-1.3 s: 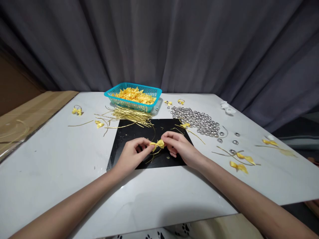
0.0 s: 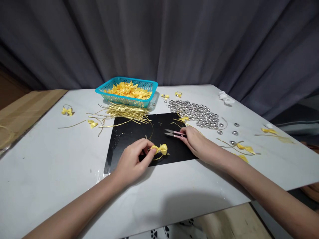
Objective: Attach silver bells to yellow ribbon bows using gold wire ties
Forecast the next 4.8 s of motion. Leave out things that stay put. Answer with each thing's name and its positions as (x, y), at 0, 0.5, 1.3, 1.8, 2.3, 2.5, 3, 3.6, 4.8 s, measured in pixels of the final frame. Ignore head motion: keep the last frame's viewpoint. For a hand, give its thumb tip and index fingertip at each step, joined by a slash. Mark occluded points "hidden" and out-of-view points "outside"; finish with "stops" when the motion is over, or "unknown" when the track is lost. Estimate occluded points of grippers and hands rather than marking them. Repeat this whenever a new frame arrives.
yellow ribbon bow with gold wire tie: (160, 149) (158, 146) (157, 141) stops
pink-handled thread snips: (176, 134) (175, 145) (171, 147) (170, 147) (170, 147) (170, 147) (167, 149) (167, 149) (174, 140)
left hand: (155, 148)/(154, 152) (153, 146)/(153, 149) (152, 144)/(153, 147) (153, 146)/(154, 148) (153, 146)/(154, 148) (152, 145)/(154, 147) (152, 146)/(153, 148) (151, 144)/(152, 147) (152, 140)/(153, 141)
right hand: (179, 136)/(179, 136) (172, 150)/(177, 151) (168, 150)/(175, 153) (169, 151)/(174, 154) (169, 151)/(174, 154) (169, 151)/(174, 155) (165, 150)/(172, 156) (166, 150)/(173, 156) (172, 140)/(177, 139)

